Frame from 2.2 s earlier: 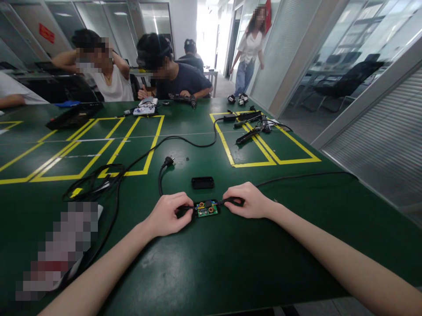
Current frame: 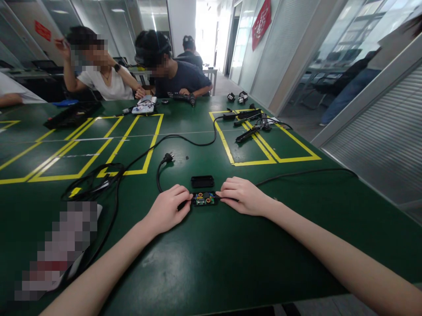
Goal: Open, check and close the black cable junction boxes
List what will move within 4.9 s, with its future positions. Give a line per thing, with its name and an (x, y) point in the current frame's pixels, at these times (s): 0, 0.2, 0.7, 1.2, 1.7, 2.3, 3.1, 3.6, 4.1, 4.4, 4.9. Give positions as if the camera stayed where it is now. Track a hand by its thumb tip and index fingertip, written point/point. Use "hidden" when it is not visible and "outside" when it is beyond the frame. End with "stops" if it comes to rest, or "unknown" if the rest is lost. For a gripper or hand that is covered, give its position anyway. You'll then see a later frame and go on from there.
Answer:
black junction box lid: (202, 182) (202, 182) (203, 183) (204, 183) (204, 182) (204, 183) (204, 184) (205, 186) (205, 194) stops
left hand: (190, 200)/(192, 205) (191, 197)/(192, 202) (194, 203)/(198, 185) (194, 203)/(197, 181) (194, 203)/(196, 178) (193, 203)/(195, 178) (192, 203)/(194, 181) (192, 202)/(195, 182) (194, 202)/(197, 194) (194, 204)/(197, 196) (198, 202)/(200, 195)
right hand: (221, 198)/(219, 200) (221, 195)/(219, 197) (215, 194)/(206, 187) (217, 186)/(213, 187) (216, 186)/(211, 175) (215, 187)/(211, 177) (216, 183)/(212, 179) (216, 186)/(213, 184) (218, 198)/(212, 195) (216, 203)/(204, 192) (216, 203)/(201, 189)

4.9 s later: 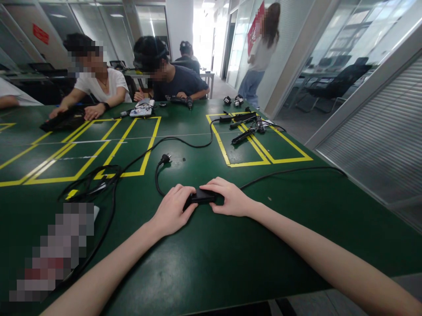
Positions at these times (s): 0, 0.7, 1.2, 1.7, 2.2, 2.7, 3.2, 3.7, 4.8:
black power cord with inline circuit board: (204, 197) (202, 201) (202, 202) (202, 205) (204, 207) (200, 205) (200, 208) (199, 206) (284, 144)
black junction box lid: (204, 194) (202, 198) (202, 199) (203, 202) (204, 204) (200, 202) (200, 205) (198, 203) (284, 141)
black junction box base: (204, 201) (202, 204) (202, 205) (202, 209) (204, 209) (200, 209) (200, 210) (198, 208) (281, 145)
left hand: (194, 202)/(197, 196) (194, 203)/(197, 196) (194, 205)/(195, 198) (198, 208)/(198, 201) (201, 211)/(205, 197) (203, 210)/(200, 199) (203, 210)/(199, 204) (202, 210)/(196, 207) (196, 212)/(203, 207)
right hand: (212, 204)/(197, 190) (209, 202)/(200, 194) (208, 204)/(201, 197) (205, 210)/(202, 200) (203, 214)/(206, 202) (206, 210)/(201, 198) (211, 213)/(196, 200) (206, 211)/(197, 203) (275, 144)/(281, 130)

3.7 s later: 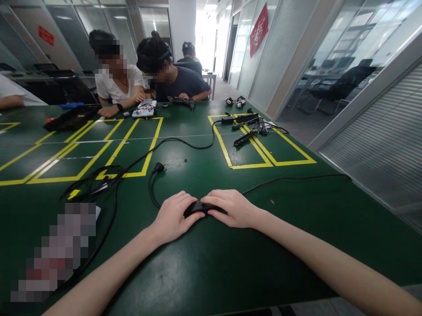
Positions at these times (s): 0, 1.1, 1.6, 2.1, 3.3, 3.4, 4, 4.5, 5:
black power cord with inline circuit board: (200, 208) (287, 146) (286, 157) (288, 161) (281, 160) (268, 162) (209, 220) (209, 214) (209, 206)
black junction box lid: (200, 205) (288, 143) (287, 154) (293, 154) (273, 162) (260, 162) (199, 194) stops
black junction box base: (200, 211) (285, 148) (284, 159) (286, 163) (279, 164) (266, 166) (205, 223) (205, 228) (205, 228)
left hand: (204, 212)/(198, 209) (198, 214)/(204, 209) (198, 215)/(204, 210) (199, 215)/(204, 210) (198, 215)/(203, 214) (199, 215)/(203, 214) (209, 233)/(206, 218) (202, 223)/(203, 206) (203, 231)/(202, 199)
right hand: (208, 214)/(199, 204) (278, 146)/(285, 132) (280, 158)/(285, 152) (301, 152)/(294, 159) (274, 162)/(278, 161) (262, 166)/(266, 164) (208, 230)/(203, 219) (207, 223)/(203, 211) (207, 211)/(206, 204)

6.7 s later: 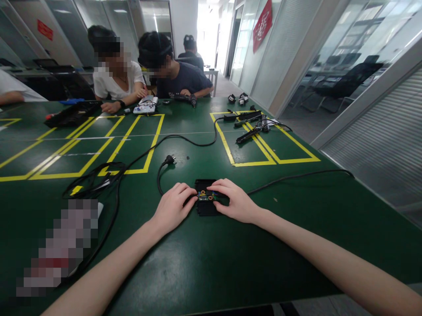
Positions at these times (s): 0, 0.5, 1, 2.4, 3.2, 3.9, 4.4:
black junction box base: (209, 209) (209, 207) (209, 208) (209, 208) (208, 203) (208, 203) (206, 200)
right hand: (216, 202)/(205, 192) (213, 200)/(204, 190) (223, 191)/(224, 193) (224, 197)/(220, 197) (223, 196)/(220, 197) (219, 205)/(219, 197) (218, 202)/(218, 195)

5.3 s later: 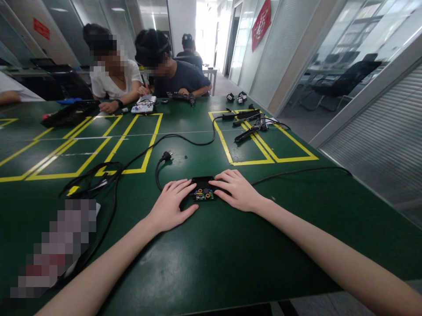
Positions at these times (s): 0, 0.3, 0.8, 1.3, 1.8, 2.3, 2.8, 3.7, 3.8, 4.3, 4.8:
black power cord with inline circuit board: (204, 195) (204, 195) (204, 195) (204, 195) (204, 195) (204, 195) (205, 197) (204, 202) stops
black junction box lid: (202, 182) (203, 184) (204, 183) (204, 182) (204, 183) (204, 185) (205, 194) (204, 199) stops
left hand: (196, 206)/(199, 185) (193, 204)/(198, 187) (193, 205)/(195, 178) (193, 204)/(195, 179) (193, 204)/(195, 180) (192, 203)/(194, 186) (192, 203)/(191, 201) (199, 207)/(200, 199) (198, 205)/(197, 200) (201, 205)/(205, 194) (203, 208)/(203, 197)
right hand: (214, 192)/(207, 184) (213, 185)/(209, 188) (213, 187)/(216, 178) (214, 188)/(212, 179) (213, 188)/(212, 179) (213, 185)/(212, 183) (212, 191)/(214, 196) (211, 204)/(201, 195) (210, 204)/(202, 196) (209, 206)/(203, 197) (208, 209)/(205, 200)

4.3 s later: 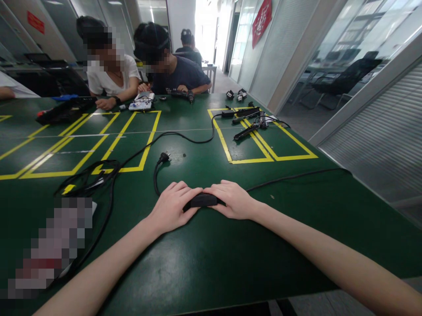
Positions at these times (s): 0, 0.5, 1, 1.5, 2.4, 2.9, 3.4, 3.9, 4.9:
black power cord with inline circuit board: (203, 201) (203, 202) (204, 202) (205, 201) (209, 204) (228, 167) (308, 130) (282, 152) (284, 155)
black junction box lid: (203, 198) (203, 200) (204, 199) (205, 198) (209, 201) (228, 165) (309, 126) (282, 150) (289, 150)
black junction box base: (203, 204) (203, 205) (204, 205) (205, 204) (209, 207) (227, 171) (305, 132) (280, 155) (281, 157)
left hand: (199, 204)/(203, 193) (201, 206)/(201, 196) (204, 208)/(205, 194) (201, 205)/(204, 193) (204, 208)/(205, 192) (192, 200)/(198, 190) (195, 210)/(198, 207) stops
right hand: (207, 205)/(201, 196) (207, 208)/(204, 199) (205, 208)/(205, 200) (205, 208)/(205, 196) (209, 216)/(205, 200) (231, 174)/(232, 167) (309, 130)/(315, 136) (277, 156)/(283, 152) (291, 152)/(290, 150)

